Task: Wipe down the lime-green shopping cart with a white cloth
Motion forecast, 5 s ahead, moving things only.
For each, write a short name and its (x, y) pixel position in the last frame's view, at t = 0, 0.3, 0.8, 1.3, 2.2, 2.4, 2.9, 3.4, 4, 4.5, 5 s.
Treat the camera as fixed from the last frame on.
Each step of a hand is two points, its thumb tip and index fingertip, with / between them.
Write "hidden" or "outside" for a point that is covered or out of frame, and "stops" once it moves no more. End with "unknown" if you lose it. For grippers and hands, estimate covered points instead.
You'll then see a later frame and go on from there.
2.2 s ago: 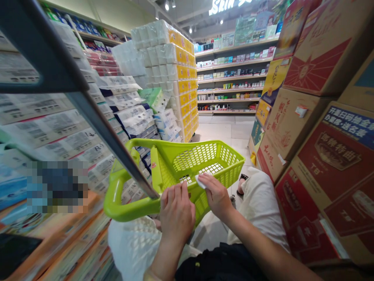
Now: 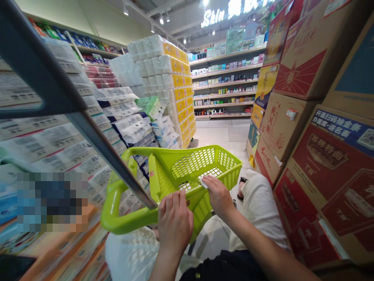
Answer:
white cloth: (204, 182) (200, 185) (202, 184) (203, 183) (196, 186) (206, 181) (200, 184) (194, 190) (199, 185) (213, 179) (212, 180)
left hand: (184, 206)/(185, 190) (184, 207)/(187, 190) (184, 207)/(186, 191) (183, 207)/(185, 191) (183, 207)/(184, 192) (183, 207)/(184, 192) (183, 207)/(185, 191) (183, 207)/(184, 192) (190, 202)/(190, 183) (202, 202)/(198, 184) (201, 203)/(198, 186)
right hand: (209, 187)/(198, 179) (207, 189)/(195, 182) (209, 188)/(197, 182) (209, 187)/(198, 181) (204, 191)/(192, 184) (211, 186)/(200, 179) (207, 190)/(195, 182) (203, 194)/(189, 187) (207, 189)/(195, 183) (217, 184)/(206, 177) (218, 184)/(207, 178)

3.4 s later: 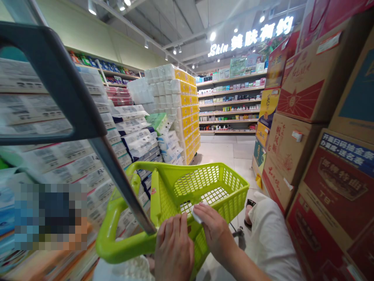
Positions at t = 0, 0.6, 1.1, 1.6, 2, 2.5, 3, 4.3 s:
white cloth: (196, 214) (203, 208) (217, 201) (217, 203) (218, 203) (207, 209) (207, 209) (205, 211)
left hand: (184, 234)/(186, 215) (192, 228)/(193, 205) (205, 229)/(201, 207) (204, 230)/(201, 208) (204, 230)/(201, 209) (202, 230)/(201, 210) (201, 230)/(201, 209) (197, 231)/(199, 211)
right hand: (206, 218)/(192, 209) (211, 213)/(199, 205) (222, 207)/(210, 199) (223, 208)/(211, 200) (223, 208)/(212, 199) (216, 212)/(204, 204) (216, 214)/(204, 205) (213, 214)/(200, 207)

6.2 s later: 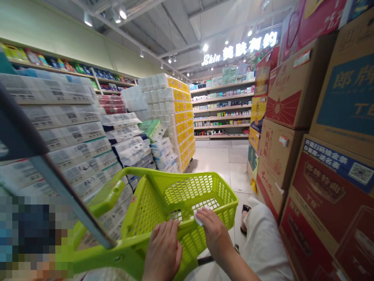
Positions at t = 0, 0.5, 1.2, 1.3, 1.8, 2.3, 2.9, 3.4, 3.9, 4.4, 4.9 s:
white cloth: (198, 218) (201, 216) (210, 212) (216, 208) (216, 207) (212, 209) (207, 211) (207, 211) (207, 212) (207, 217) (204, 222)
left hand: (174, 239)/(180, 222) (172, 238)/(178, 223) (189, 234)/(193, 218) (190, 234)/(193, 219) (191, 236)/(193, 218) (191, 232)/(193, 215) (191, 229)/(193, 213) (191, 231)/(193, 214) (191, 232)/(195, 215) (192, 237)/(195, 217) (191, 240)/(196, 221)
right hand: (207, 222)/(195, 214) (210, 221)/(197, 213) (218, 217)/(205, 209) (221, 215)/(209, 206) (220, 212)/(210, 204) (218, 212)/(207, 204) (213, 214)/(203, 207) (214, 215)/(203, 208) (212, 217)/(202, 209) (213, 221)/(203, 214) (212, 226)/(200, 217)

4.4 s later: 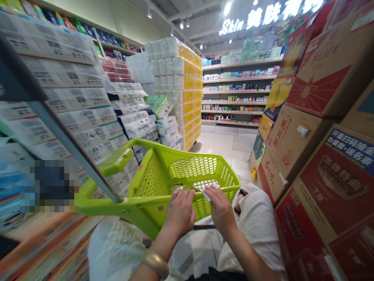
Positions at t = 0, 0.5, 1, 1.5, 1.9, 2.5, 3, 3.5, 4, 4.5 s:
white cloth: (206, 194) (203, 198) (206, 198) (207, 197) (200, 199) (211, 196) (213, 195) (213, 198) (213, 196) (221, 194)
left hand: (190, 208)/(195, 193) (189, 211)/(195, 196) (190, 211)/(195, 197) (189, 211)/(195, 197) (189, 212)/(195, 199) (188, 212)/(194, 199) stops
right hand: (211, 198)/(202, 191) (210, 202)/(200, 193) (214, 202)/(203, 194) (212, 202)/(202, 193) (208, 204)/(196, 195) (215, 201)/(205, 192) (218, 200)/(207, 191) (217, 203)/(207, 194) (217, 201)/(207, 192) (226, 201)/(216, 191)

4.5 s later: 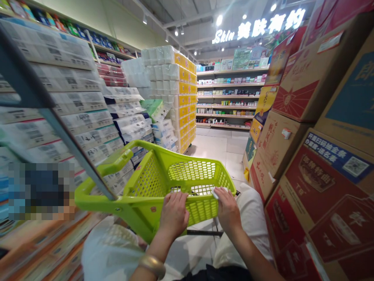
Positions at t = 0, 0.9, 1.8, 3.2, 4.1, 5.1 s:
lime-green shopping cart: (170, 183) (172, 181) (181, 174) (191, 172) stops
white cloth: (216, 193) (220, 192) (218, 195) (203, 208) (212, 200) (199, 209)
left hand: (184, 208)/(189, 197) (185, 206)/(190, 196) (182, 195)/(187, 189) (191, 212)/(194, 206) (191, 212)/(192, 206) (188, 214)/(191, 206)
right hand: (221, 199)/(211, 191) (226, 198)/(216, 190) (224, 200)/(214, 192) (209, 212)/(198, 205) (217, 206)/(207, 199) (205, 213)/(194, 205)

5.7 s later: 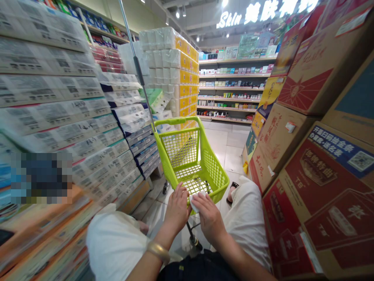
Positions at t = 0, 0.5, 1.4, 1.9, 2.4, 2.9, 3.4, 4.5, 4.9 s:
white cloth: (195, 205) (196, 203) (204, 198) (206, 197) (205, 197) (200, 201) (197, 203) (206, 198) (196, 203)
right hand: (202, 207)/(191, 200) (204, 206)/(193, 199) (210, 204)/(200, 195) (212, 202)/(203, 194) (211, 203)/(200, 195) (207, 206)/(197, 198) (205, 208)/(194, 200) (211, 203)/(200, 195) (201, 207)/(190, 201)

